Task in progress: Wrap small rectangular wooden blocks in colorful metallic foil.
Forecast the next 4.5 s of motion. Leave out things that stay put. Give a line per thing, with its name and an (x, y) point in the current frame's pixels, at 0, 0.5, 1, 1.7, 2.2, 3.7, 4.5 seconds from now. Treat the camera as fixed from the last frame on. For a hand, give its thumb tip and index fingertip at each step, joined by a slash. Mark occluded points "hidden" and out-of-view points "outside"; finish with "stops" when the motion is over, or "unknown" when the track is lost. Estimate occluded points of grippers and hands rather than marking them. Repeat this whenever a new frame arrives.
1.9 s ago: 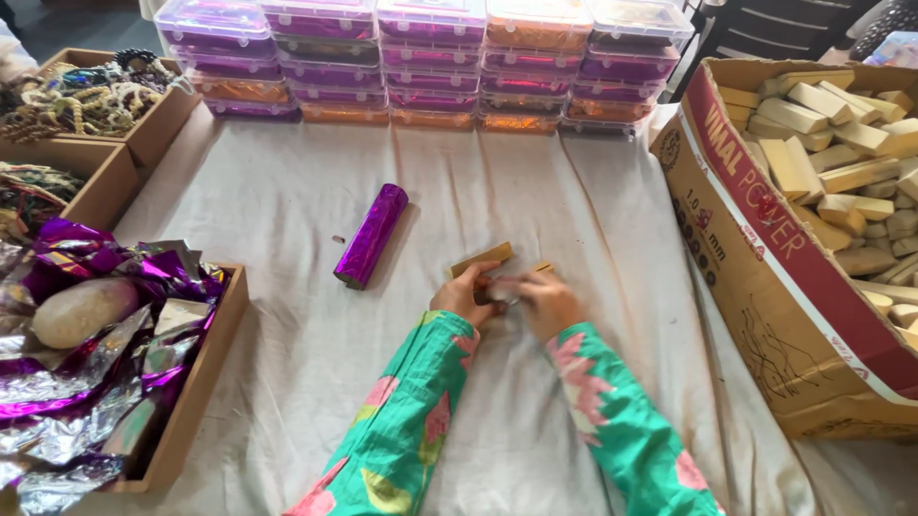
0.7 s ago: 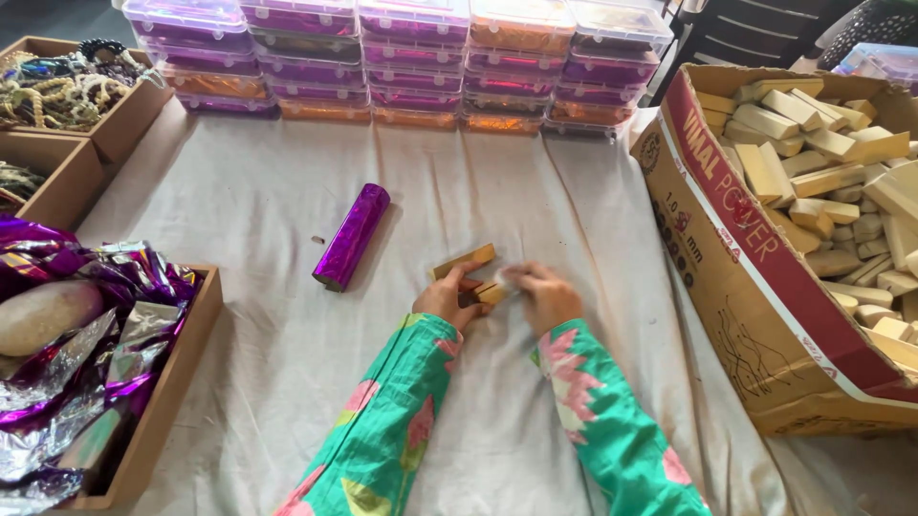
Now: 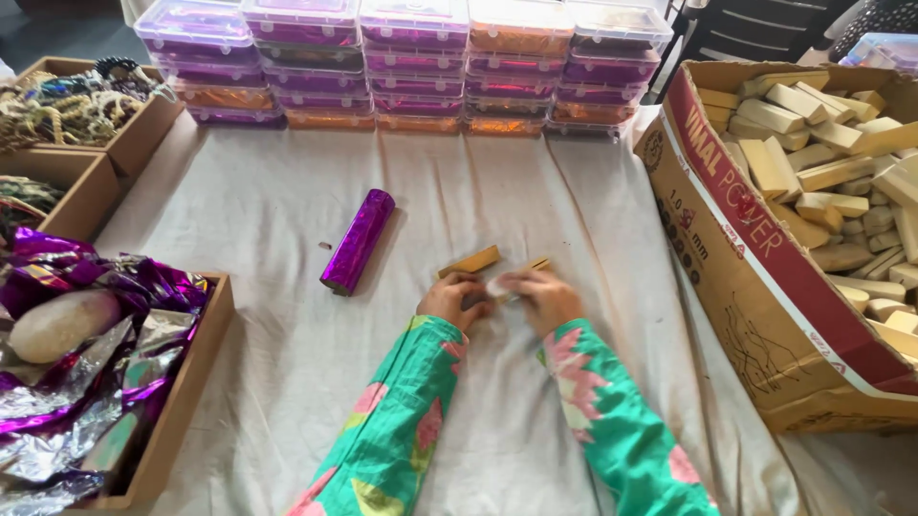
small rectangular wooden block: (522, 277) (512, 285) (508, 289) (504, 283) (501, 275) (504, 282) (505, 269)
small white wiping cloth: (499, 288) (539, 267) (530, 275) (515, 277) (522, 270) (521, 273) (526, 263)
right hand: (520, 293)/(502, 281) (550, 276)/(537, 256) (541, 278)/(526, 262) (534, 288)/(517, 274) (534, 281)/(517, 265) (540, 291)/(515, 268) (547, 272)/(532, 255)

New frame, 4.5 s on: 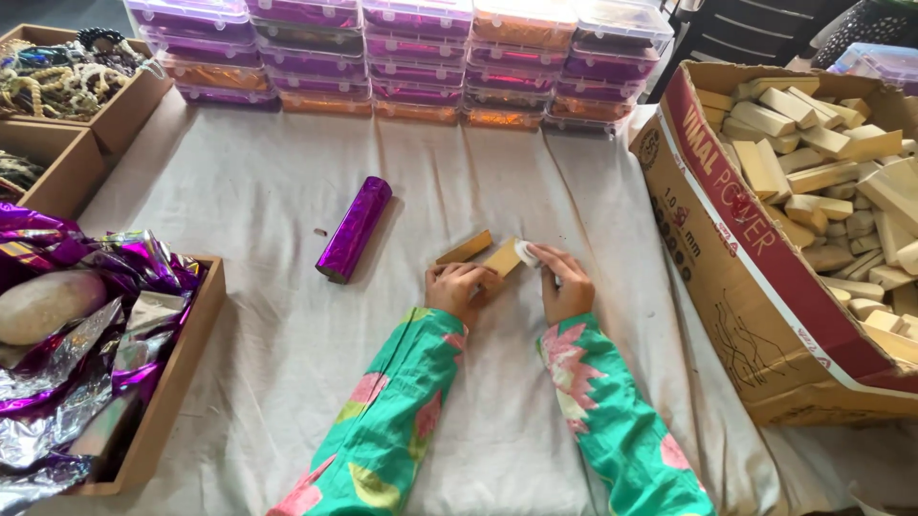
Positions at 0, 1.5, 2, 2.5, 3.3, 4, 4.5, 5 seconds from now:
left hand: (488, 290)/(493, 278) (489, 291)/(476, 254) (490, 288)/(476, 256) (488, 289)/(476, 255) (490, 290)/(481, 261) (487, 293)/(482, 262) (487, 290)/(481, 263) (483, 290)/(477, 253)
right hand: (547, 263)/(533, 246) (539, 271)/(520, 253) (550, 267)/(533, 249) (535, 278)/(514, 257) (531, 274)/(511, 256) (537, 279)/(512, 257) (553, 263)/(540, 244) (539, 274)/(518, 254)

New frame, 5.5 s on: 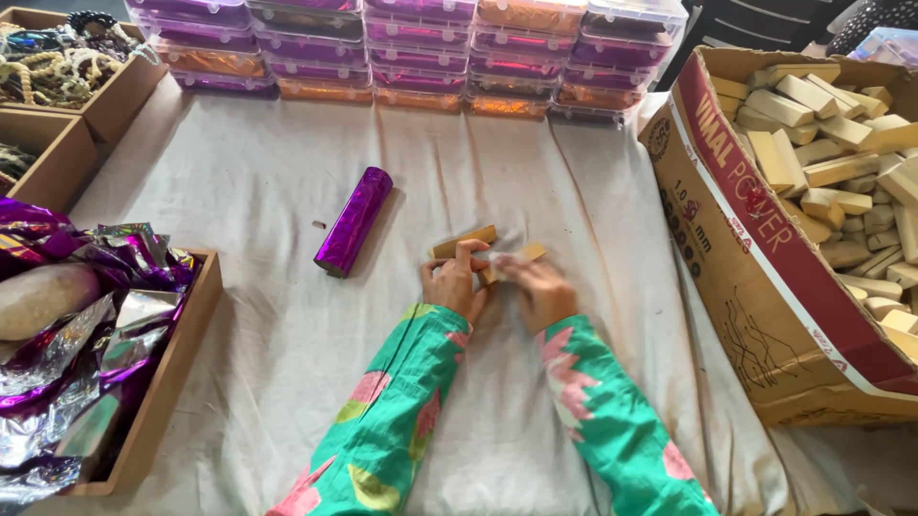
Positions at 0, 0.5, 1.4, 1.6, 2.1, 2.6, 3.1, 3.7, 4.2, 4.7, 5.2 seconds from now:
small rectangular wooden block: (516, 261) (508, 267) (511, 260) (523, 251) (536, 263) (530, 269) (515, 266) (515, 266) (507, 272) (518, 262) (512, 258)
small white wiping cloth: (502, 264) (537, 258) (558, 257) (553, 258) (533, 237) (549, 252) (497, 260) (511, 254) (527, 254) (505, 256) (489, 263)
left hand: (486, 288)/(482, 249) (504, 288)/(484, 263) (501, 287)/(492, 264) (510, 277)/(494, 256) (521, 305)/(511, 249) (507, 284)/(494, 236) (494, 295)/(482, 274) (496, 293)/(484, 273) (501, 289)/(488, 273) (491, 267)/(483, 265) (479, 262)/(478, 261)
right hand: (522, 282)/(498, 262) (554, 265)/(537, 246) (566, 254)/(566, 231) (576, 247)/(562, 231) (553, 251)/(545, 234) (553, 258)/(543, 257) (518, 280)/(515, 270) (531, 287)/(507, 265) (543, 282)/(524, 244) (529, 285)/(505, 255) (519, 286)/(498, 257)

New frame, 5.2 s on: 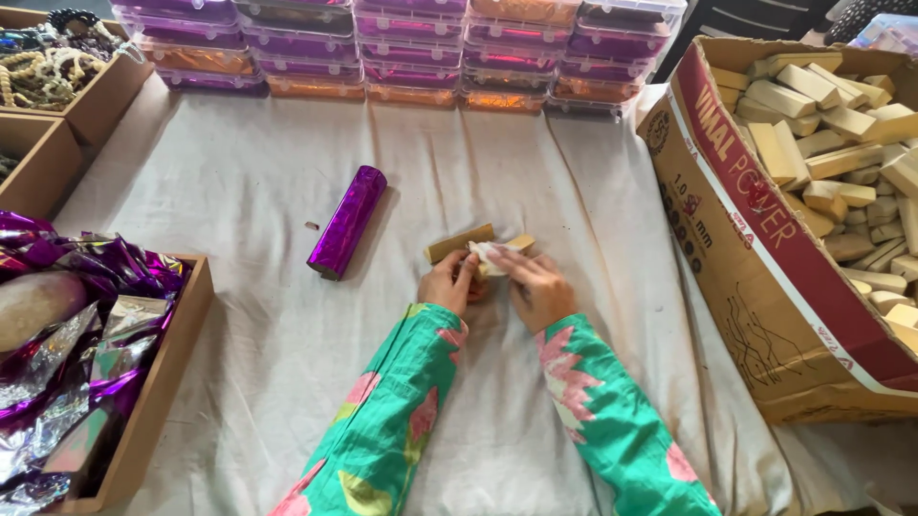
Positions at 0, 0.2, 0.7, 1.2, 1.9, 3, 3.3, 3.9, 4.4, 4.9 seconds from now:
small rectangular wooden block: (509, 251) (499, 262) (501, 262) (498, 260) (508, 258) (510, 265) (515, 265) (518, 262) (515, 249) (529, 239)
small white wiping cloth: (486, 257) (508, 245) (514, 244) (513, 243) (491, 259) (522, 242) (530, 241) (489, 264) (556, 232) (524, 250)
left hand: (476, 256)/(475, 255) (499, 273)/(488, 260) (483, 254)/(487, 267) (494, 278)/(477, 262) (487, 291)/(474, 270) (506, 290)/(488, 267) (491, 290)/(488, 260) (491, 293)/(478, 269) (503, 254)/(497, 247) (521, 283)/(521, 248)
right hand: (516, 280)/(495, 251) (531, 267)/(514, 240) (533, 276)/(515, 247) (539, 274)/(516, 244) (521, 285)/(500, 261) (550, 266)/(524, 243) (555, 267)/(536, 239) (516, 286)/(487, 261) (569, 243)/(566, 221) (529, 259)/(521, 245)

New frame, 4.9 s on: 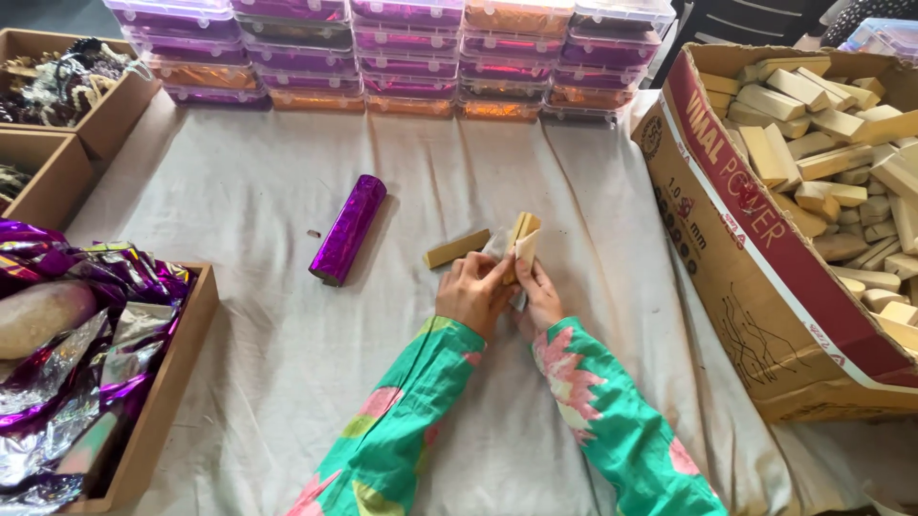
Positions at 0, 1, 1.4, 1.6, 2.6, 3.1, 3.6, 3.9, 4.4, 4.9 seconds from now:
small rectangular wooden block: (521, 244) (576, 262) stops
small rectangular wooden block: (458, 248) (490, 282) (511, 271) (502, 277) (501, 273) (501, 270) (512, 261) (496, 267) (512, 262) (511, 262)
small white wiping cloth: (519, 255) (496, 277) (486, 272) (525, 264) (525, 255) (510, 266) (490, 267) (511, 261) (479, 269) (476, 268)
left hand: (517, 288)/(515, 253) (498, 297)/(481, 280) (486, 297)/(481, 275) (493, 292)/(483, 273) (488, 289)/(486, 269) (492, 291)/(484, 277) (482, 289)/(470, 254) (481, 288)/(470, 254) (477, 289)/(469, 253) (474, 290)/(469, 253)
right hand: (525, 264)/(517, 251) (519, 295)/(498, 269) (501, 288)/(492, 265) (535, 268)/(528, 252) (538, 264)/(528, 254) (526, 282)/(508, 264) (510, 294)/(489, 273) (532, 287)/(509, 259) (507, 297)/(478, 272) (507, 292)/(479, 271)

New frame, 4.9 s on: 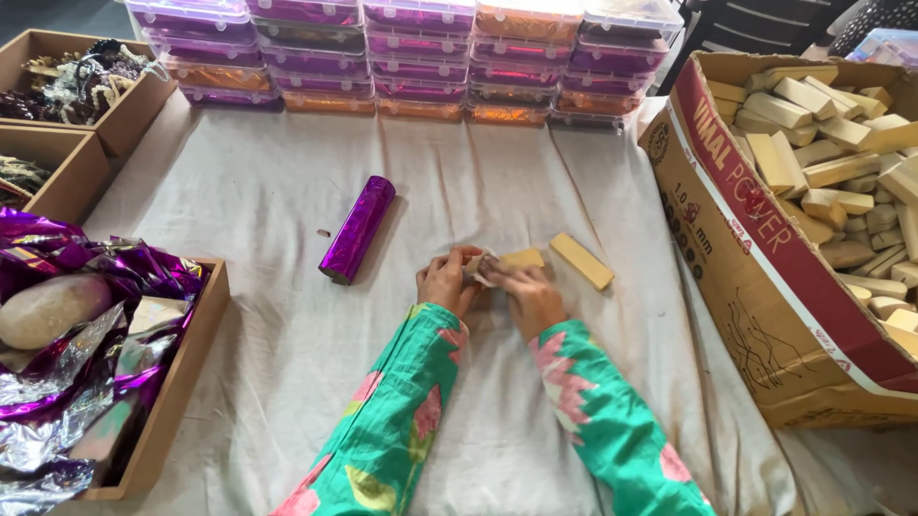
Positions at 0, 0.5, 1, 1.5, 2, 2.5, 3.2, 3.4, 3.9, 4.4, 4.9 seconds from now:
small rectangular wooden block: (516, 262) (516, 261) (501, 265) (500, 265) (503, 266) (498, 265) (499, 252) (526, 254) (514, 263) (518, 285) (496, 278)
small white wiping cloth: (482, 268) (488, 264) (516, 255) (527, 254) (532, 254) (515, 252) (546, 254) (544, 268) (528, 253) (542, 268) (511, 262)
left hand: (479, 289)/(475, 253) (476, 289)/(472, 251) (484, 287)/(473, 252) (485, 288)/(475, 252) (486, 287)/(475, 252) (486, 287)/(475, 251) (494, 274)/(484, 254) (517, 280)/(505, 260) (529, 299)/(523, 257) (502, 299)/(508, 268) (490, 297)/(488, 270)
right hand: (512, 292)/(485, 271) (518, 288)/(491, 266) (536, 280)/(514, 254) (544, 279)/(523, 252) (549, 279)/(530, 250) (533, 280)/(509, 249) (560, 257)/(560, 236) (568, 249)/(540, 241) (533, 263)/(520, 252) (530, 270)/(540, 271) (520, 282)/(510, 260)

